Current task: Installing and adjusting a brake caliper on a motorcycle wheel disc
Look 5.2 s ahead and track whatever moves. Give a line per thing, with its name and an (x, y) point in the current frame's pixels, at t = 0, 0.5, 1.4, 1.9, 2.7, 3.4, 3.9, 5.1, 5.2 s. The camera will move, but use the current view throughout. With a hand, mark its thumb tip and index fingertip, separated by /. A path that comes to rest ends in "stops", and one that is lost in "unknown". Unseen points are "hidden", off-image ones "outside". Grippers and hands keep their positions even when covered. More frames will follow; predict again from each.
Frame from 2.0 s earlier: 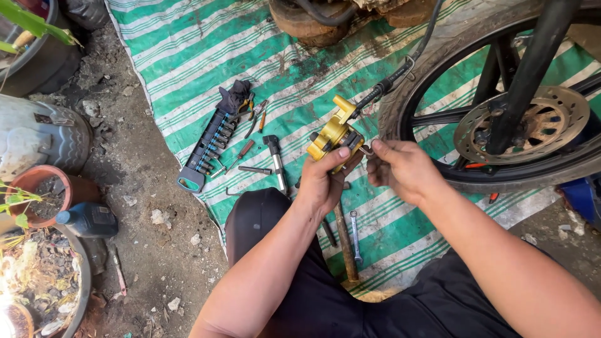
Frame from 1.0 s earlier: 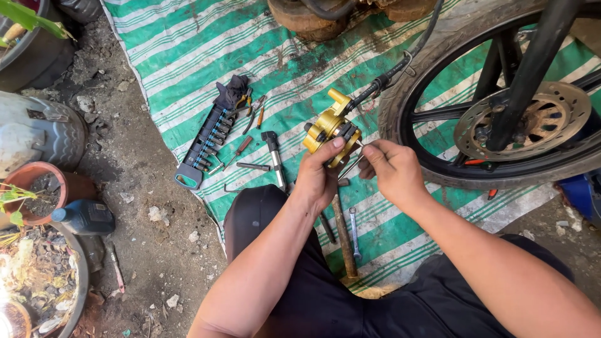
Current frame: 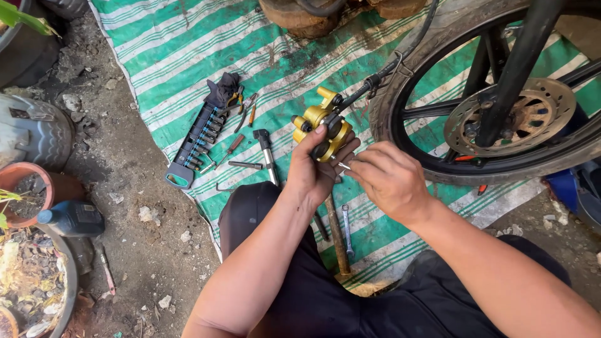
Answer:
gold brake caliper: (322, 129) (324, 128) (325, 130) (325, 130) (331, 129) (332, 125) (331, 125) (337, 124) (339, 124)
silver L-shaped hex key: (346, 167) (335, 166) (339, 166) (339, 166) (340, 180) (344, 179) (375, 141) (340, 179) (338, 183)
left hand: (320, 125)/(340, 129) (322, 130)/(341, 131) (324, 131)/(343, 133) (325, 131)/(342, 134) (336, 131)/(342, 137) stops
right hand: (345, 167)/(348, 164) (344, 166)/(340, 165) (345, 168)/(342, 164) (344, 168)/(343, 168) (342, 170)/(344, 171) (354, 164)/(354, 161) (359, 155)/(360, 163) (348, 166)/(348, 177) (349, 165)/(346, 175)

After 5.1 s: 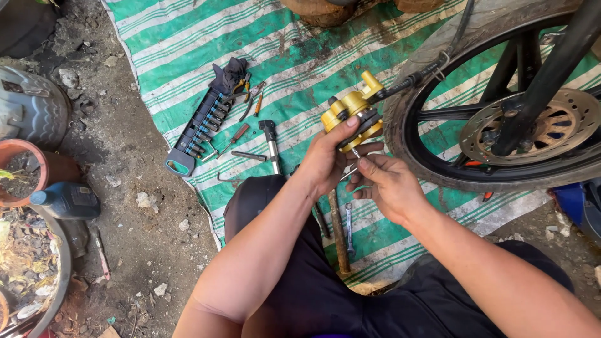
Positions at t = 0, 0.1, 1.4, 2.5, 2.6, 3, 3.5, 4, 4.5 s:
gold brake caliper: (352, 115) (354, 115) (362, 119) (354, 113) (360, 115) (367, 120) (392, 121) (414, 135) (407, 128)
silver L-shaped hex key: (350, 172) (348, 176) (367, 166) (367, 156) (361, 172) (370, 178) (398, 185) (461, 143) (429, 168)
left hand: (355, 119)/(362, 124) (356, 120)/(361, 125) (358, 127)/(366, 135) (345, 118)/(367, 117) (354, 122)/(371, 123) (375, 142)/(368, 141) (405, 152)/(391, 158) (434, 168)/(419, 167) (421, 157)/(411, 157)
right hand: (360, 159)/(359, 170) (360, 158)/(357, 168) (365, 169)/(368, 160) (370, 160)/(369, 155) (371, 165)/(378, 160) (381, 160)/(379, 160) (409, 164)/(398, 161) (443, 162)/(451, 149) (427, 173)/(429, 160)

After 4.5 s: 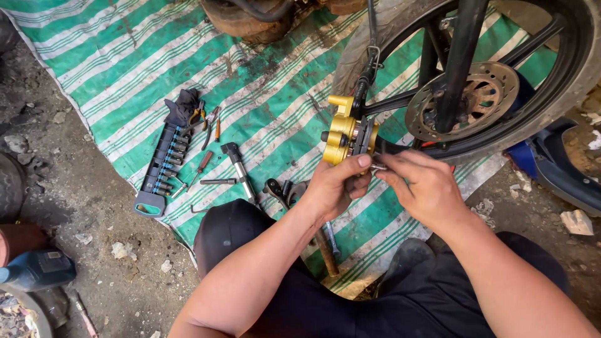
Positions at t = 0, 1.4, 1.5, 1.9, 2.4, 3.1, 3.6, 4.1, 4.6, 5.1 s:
gold brake caliper: (349, 134) (345, 131) (342, 130) (336, 124) (339, 123) (338, 126) (345, 124) (349, 133) (332, 116) (347, 125)
silver L-shaped hex key: (379, 168) (386, 139) (384, 134) (369, 157) (371, 187) (370, 157) (386, 165) (385, 160) (360, 174) (386, 167)
left hand: (367, 159)/(360, 160) (365, 152)/(359, 155) (360, 146)/(355, 151) (347, 139)/(347, 140) (354, 137)/(357, 137) (356, 143)/(354, 137) (365, 142)/(359, 143) (364, 153)/(366, 148) (348, 134)/(346, 134) (361, 148)/(363, 144)
right hand: (378, 173)/(378, 160) (383, 153)/(398, 138) (379, 155)/(384, 149) (370, 161)/(369, 154) (371, 182)/(365, 160) (380, 159)/(370, 157) (396, 170)/(370, 171) (392, 152)/(382, 145) (358, 186)/(350, 170) (385, 178)/(375, 160)

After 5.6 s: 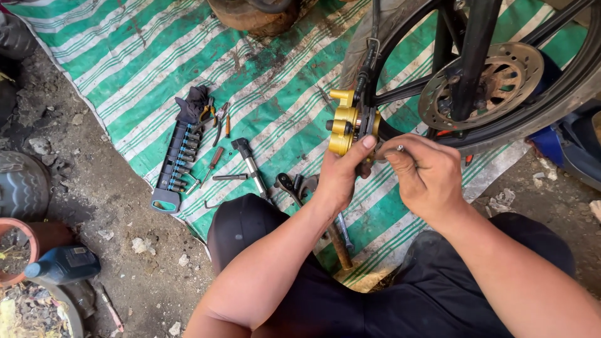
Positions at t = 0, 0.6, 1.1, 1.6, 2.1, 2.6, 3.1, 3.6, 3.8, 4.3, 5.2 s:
gold brake caliper: (353, 126) (344, 124) (343, 126) (331, 128) (331, 129) (333, 130) (331, 130) (328, 128) (336, 131) (340, 134) (337, 164)
silver L-shaped hex key: (394, 150) (387, 142) (415, 152) (401, 126) (375, 127) (379, 144) (379, 141) (378, 134) (382, 136) (387, 149) (374, 196)
left hand: (373, 135)/(367, 146) (362, 134)/(358, 137) (349, 138)/(355, 131) (332, 134)/(359, 135) (330, 135)/(360, 137) (341, 142)/(364, 141) (342, 139)/(360, 140) (351, 137)/(353, 140) (364, 145)/(360, 146) (378, 152)/(369, 154) (339, 186)/(325, 159)
right hand: (387, 147)/(377, 153) (382, 136)/(376, 138) (441, 190)/(389, 143) (402, 128)/(398, 109) (376, 131)/(377, 125) (376, 132)/(375, 131) (374, 132)/(375, 135) (385, 128)/(374, 145) (372, 139)/(368, 156) (371, 174)/(375, 164) (378, 201)/(382, 203)

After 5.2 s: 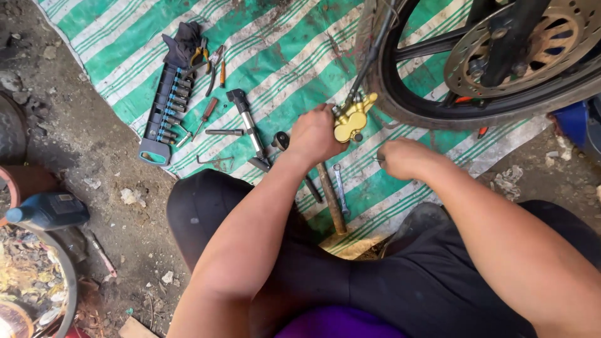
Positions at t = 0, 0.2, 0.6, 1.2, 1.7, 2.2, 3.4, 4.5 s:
gold brake caliper: (350, 122) (336, 120) (352, 119) (358, 110) (358, 98) (358, 98) hidden (391, 139)
silver L-shaped hex key: (379, 159) (380, 161) (381, 166) (367, 170) (371, 167) (375, 164) (391, 173) (391, 173)
screwdriver with reddish-brown handle: (206, 115) (206, 115) (206, 115) (206, 115) (206, 115) (216, 111) (440, 127) outside
left hand: (344, 146)/(331, 115) (331, 139)/(323, 111) (352, 137)/(342, 110) (357, 131)/(354, 102) (308, 130)/(301, 110) (218, 123)/(214, 119) (397, 114)/(376, 119) (380, 130)/(400, 125)
right hand: (383, 164)/(386, 166) (387, 170)/(387, 175) (387, 169)/(389, 173) (375, 174)/(377, 178) (360, 182)/(366, 184) (355, 193)/(363, 193) (457, 166)/(454, 156) (502, 148)/(517, 109)

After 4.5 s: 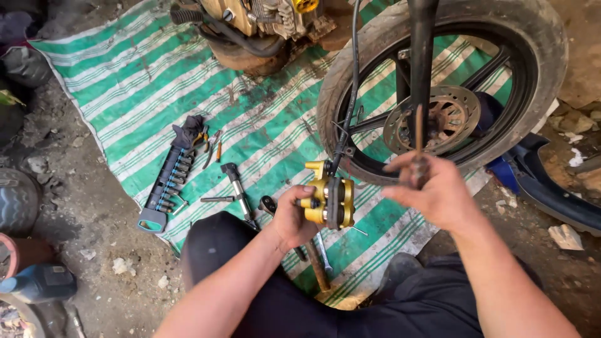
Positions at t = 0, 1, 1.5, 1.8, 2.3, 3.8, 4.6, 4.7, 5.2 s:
screwdriver with reddish-brown handle: (419, 155) (312, 190) (310, 189) (304, 176) (339, 155) (352, 224) (346, 216) (350, 218) (347, 212)
left hand: (311, 189)/(329, 186) (298, 166)/(319, 173) (305, 174)/(323, 181) (305, 168)/(322, 175) (312, 181)/(327, 185) (325, 211)/(342, 174) (324, 208)/(339, 172) (324, 208)/(339, 173) (322, 202)/(342, 173)
right hand: (386, 196)/(391, 170) (326, 227)/(337, 167) (328, 223)/(336, 170) (321, 226)/(328, 164) (342, 190)/(339, 179) (369, 264)/(357, 227) (380, 246)/(355, 230) (386, 246)/(361, 230) (375, 238)/(356, 232)

